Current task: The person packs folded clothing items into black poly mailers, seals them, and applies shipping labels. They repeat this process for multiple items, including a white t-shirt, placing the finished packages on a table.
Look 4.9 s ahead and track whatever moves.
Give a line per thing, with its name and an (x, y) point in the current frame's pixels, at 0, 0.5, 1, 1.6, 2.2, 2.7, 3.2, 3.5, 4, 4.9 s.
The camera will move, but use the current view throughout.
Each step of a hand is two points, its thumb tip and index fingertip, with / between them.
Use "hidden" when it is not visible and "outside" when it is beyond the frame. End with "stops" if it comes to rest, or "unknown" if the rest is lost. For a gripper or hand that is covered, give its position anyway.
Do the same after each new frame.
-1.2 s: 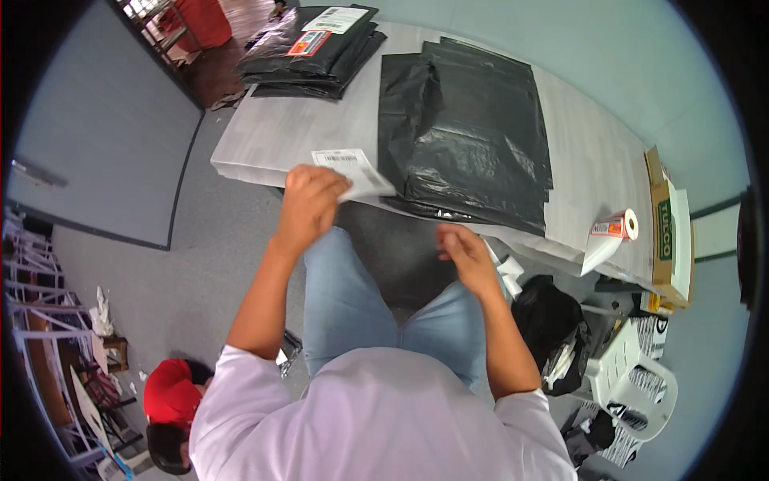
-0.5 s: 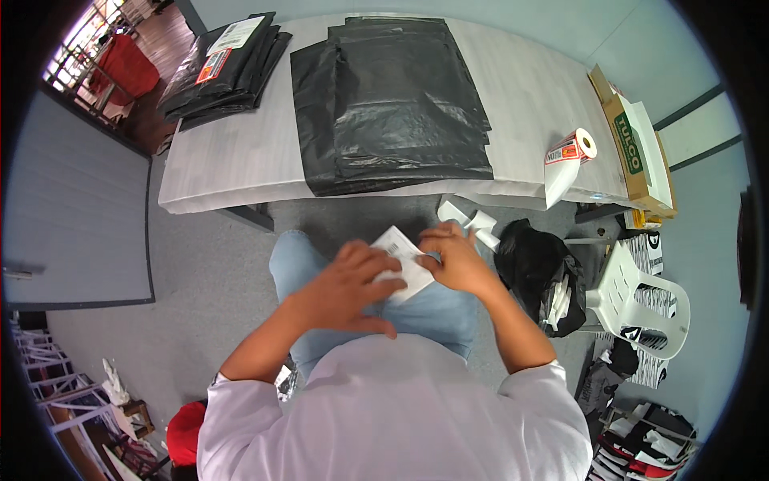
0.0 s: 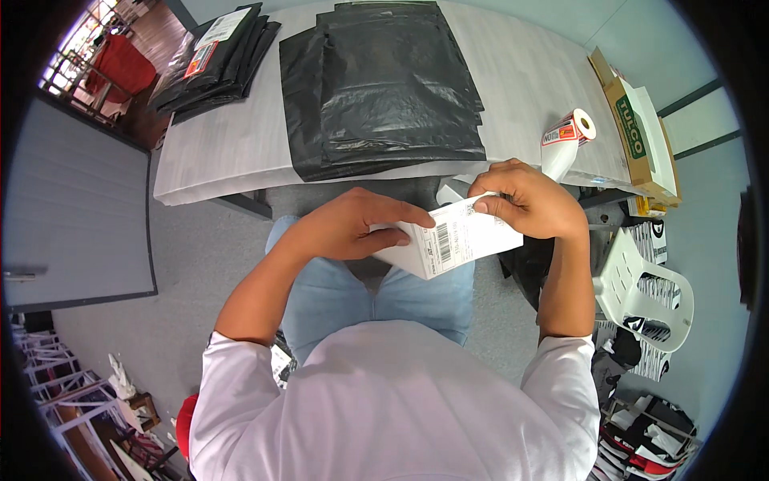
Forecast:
white barcode shipping label: (471, 233) (463, 183) (504, 85) (510, 87) stops
white label backing sheet: (399, 250) (380, 201) (323, 72) (399, 109) (402, 135) (403, 135) (405, 126) (404, 117) (401, 121) hidden
filled black poly mailer: (396, 87) (396, 87) (396, 87) (396, 87) (396, 87) (396, 87) (394, 76) stops
left hand: (403, 241)/(428, 228) (322, 229)/(319, 225) (273, 96)/(248, 90) (362, 115)/(358, 115) (372, 139)/(366, 116) (354, 165)/(359, 129) (340, 138)/(344, 131) (336, 141)/(337, 120) (328, 135)/(325, 132) (324, 124)/(309, 125)
right hand: (477, 208)/(476, 202) (488, 158)/(487, 161) (469, 102)/(501, 73) (441, 115)/(444, 101) (439, 138)/(450, 108) (439, 158)/(454, 116) (470, 149)/(464, 133) (477, 134)/(471, 126) (474, 145)/(472, 138) (463, 127)/(475, 137)

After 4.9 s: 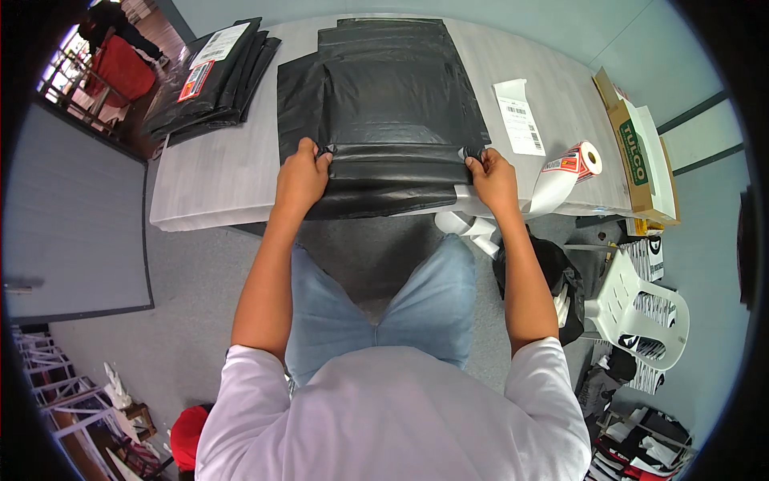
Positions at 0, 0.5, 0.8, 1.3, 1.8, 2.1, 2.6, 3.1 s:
left hand: (327, 154)/(311, 155) (401, 183)/(398, 151) (401, 194)/(393, 157) (365, 193)/(365, 162) (350, 171)/(351, 155) (326, 144)/(324, 143) (320, 153)/(309, 175) (319, 144)/(308, 155)
right hand: (470, 159)/(481, 170) (468, 167)/(478, 170) (426, 172)/(437, 135) (427, 204)/(448, 157) (469, 165)/(465, 157) (471, 153)/(468, 155) (479, 148)/(483, 167) (471, 141)/(480, 161)

